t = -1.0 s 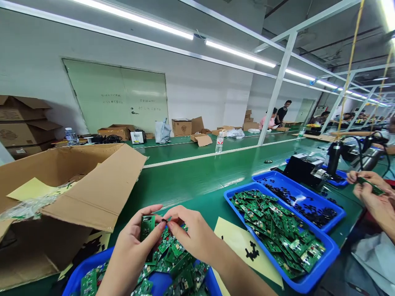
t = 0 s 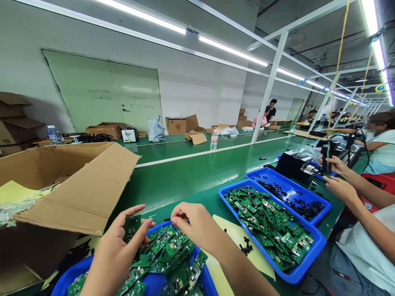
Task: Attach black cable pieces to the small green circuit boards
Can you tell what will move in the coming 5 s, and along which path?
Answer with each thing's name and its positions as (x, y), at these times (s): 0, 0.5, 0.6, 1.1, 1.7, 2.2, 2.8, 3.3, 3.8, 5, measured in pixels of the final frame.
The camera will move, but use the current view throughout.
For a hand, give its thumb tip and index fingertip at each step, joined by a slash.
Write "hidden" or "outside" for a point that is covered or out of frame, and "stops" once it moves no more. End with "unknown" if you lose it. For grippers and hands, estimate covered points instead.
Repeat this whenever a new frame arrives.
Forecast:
small green circuit board: (132, 230) (155, 233) (156, 232) (161, 231) (159, 241) (159, 243) (166, 236) (159, 236) (162, 233) hidden
thin black cable strip: (169, 220) (166, 219) (166, 219) (176, 219) (180, 228) (181, 230) (183, 220) (172, 214) (189, 229) (185, 222)
left hand: (157, 217)/(147, 207) (164, 223)/(164, 209) (167, 222)/(165, 207) (171, 226)/(173, 218) (167, 228)/(176, 227) (166, 224)/(174, 231) (169, 224)/(168, 240) (164, 226)/(164, 241) (164, 228)/(162, 248) (167, 231)/(175, 210)
right hand: (173, 219)/(168, 222) (174, 217)/(169, 222) (172, 218)/(167, 225) (173, 219)/(160, 208) (174, 225)/(165, 224) (173, 226)/(164, 224) (178, 220)/(169, 217) (176, 224)/(163, 209) (171, 228)/(171, 229) (170, 233)/(167, 226)

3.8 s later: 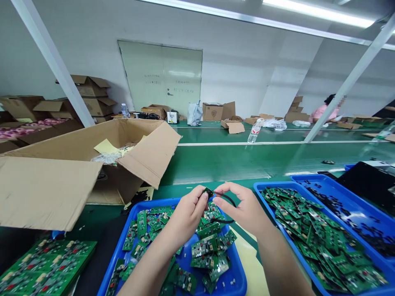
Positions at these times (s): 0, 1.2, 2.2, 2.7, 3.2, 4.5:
small green circuit board: (207, 197) hidden hidden hidden (207, 198) (220, 202)
thin black cable strip: (231, 201) (226, 195) (237, 205) (217, 200) (247, 251) (247, 239)
left hand: (208, 193)/(206, 208) (210, 197)/(217, 183) (201, 196)/(214, 186) (203, 197)/(215, 189) (205, 198)/(218, 187) (219, 209)/(227, 189)
right hand: (215, 196)/(214, 196) (214, 199)/(210, 193) (250, 189)/(242, 180) (224, 202)/(216, 208) (220, 208)/(224, 224) (223, 201)/(226, 210)

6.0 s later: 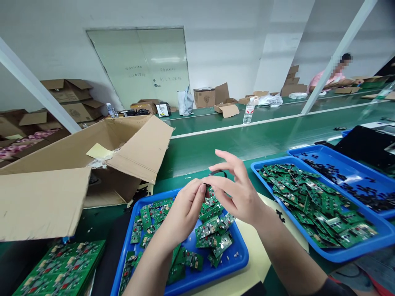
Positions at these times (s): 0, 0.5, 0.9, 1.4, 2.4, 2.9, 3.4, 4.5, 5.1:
thin black cable strip: (221, 172) (232, 206) (242, 200) (227, 220) (230, 215) (212, 187) (214, 186) (216, 185) (237, 168)
left hand: (208, 187)/(213, 199) (205, 190)/(211, 176) (202, 190)/(214, 180) (202, 195)/(216, 175) (204, 193)/(216, 171) (208, 195)/(216, 171) (208, 194)/(215, 180) (207, 188)/(210, 178) (198, 185)/(201, 182)
right hand: (218, 184)/(201, 182) (298, 164)/(301, 143) (248, 158)/(217, 184) (213, 188)/(213, 198) (209, 196)/(216, 208) (211, 194)/(221, 204) (215, 193)/(221, 206) (215, 184)/(214, 190) (227, 168)/(226, 168)

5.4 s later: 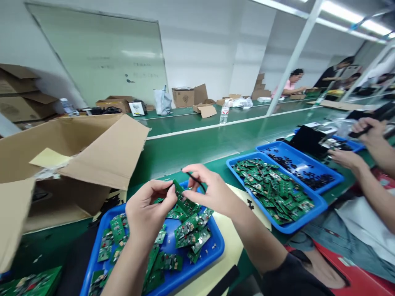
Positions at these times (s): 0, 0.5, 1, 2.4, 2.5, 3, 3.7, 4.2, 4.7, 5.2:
small green circuit board: (183, 197) (211, 203) hidden hidden hidden hidden hidden hidden hidden hidden
small green circuit board: hidden hidden hidden (171, 180) (175, 185) (176, 173) (163, 188) (164, 187) (170, 189) (168, 193)
thin black cable strip: (196, 181) (221, 191) hidden (185, 171) (186, 169) (195, 167) (182, 181) (178, 182) (175, 179) (175, 180)
left hand: (174, 188)/(174, 187) (205, 192)/(205, 185) (184, 185)/(181, 182) (169, 183)/(167, 186) (171, 186)/(169, 188) (173, 180)/(165, 181) (165, 178)/(157, 181) (166, 178)/(168, 166) (173, 185)/(178, 173) (175, 182)/(175, 183)
right hand: (186, 195)/(182, 174) (213, 201)/(213, 181) (284, 168)/(285, 166) (180, 176)/(182, 165) (179, 177)/(182, 164) (183, 167)/(193, 156) (177, 179)/(176, 171) (177, 183)/(173, 177) (177, 184)/(173, 178) (178, 183)/(172, 183)

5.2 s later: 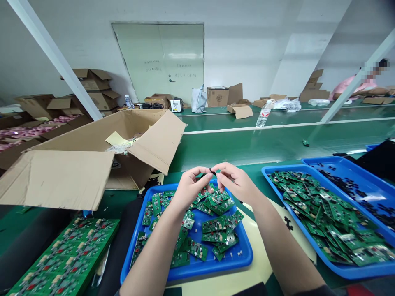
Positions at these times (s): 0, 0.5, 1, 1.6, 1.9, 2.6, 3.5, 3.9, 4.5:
small green circuit board: (206, 183) (208, 183) (208, 179) (212, 175) (212, 175) (212, 183) (210, 182) (210, 182) (214, 183)
thin black cable strip: (214, 172) (214, 174) (219, 175) (239, 170) (245, 161) (224, 168) (223, 175) stops
left hand: (215, 174)/(213, 175) (217, 177)/(213, 181) (216, 179)/(216, 181) (217, 182)/(227, 169) (217, 180)/(204, 150) (224, 180)/(222, 167) (215, 173)/(221, 165) (216, 171)/(222, 166) (219, 173)/(227, 178)
right hand: (217, 176)/(210, 174) (218, 177)/(216, 176) (219, 174)/(219, 164) (232, 170)/(231, 173) (236, 163)/(237, 160) (221, 172)/(220, 167) (221, 174)/(219, 179) (221, 174)/(218, 180) (224, 170)/(219, 174)

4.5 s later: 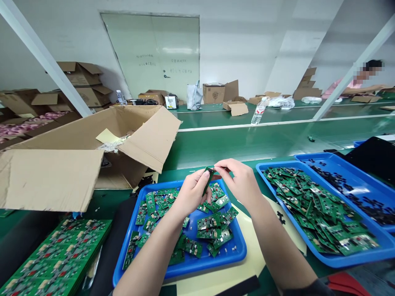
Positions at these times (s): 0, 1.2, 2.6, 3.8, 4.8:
small green circuit board: (207, 181) (209, 176) (205, 176) (217, 181) (221, 197)
thin black cable strip: (220, 171) (226, 170) (227, 196) (223, 173) (227, 172)
left hand: (213, 171)/(221, 176) (215, 179)/(213, 162) (209, 178)/(212, 171) (217, 185)/(212, 168) (228, 198)/(227, 190)
right hand: (217, 168)/(213, 172) (219, 171)/(217, 173) (226, 178)/(222, 185) (222, 178)/(218, 174) (232, 173)/(218, 158)

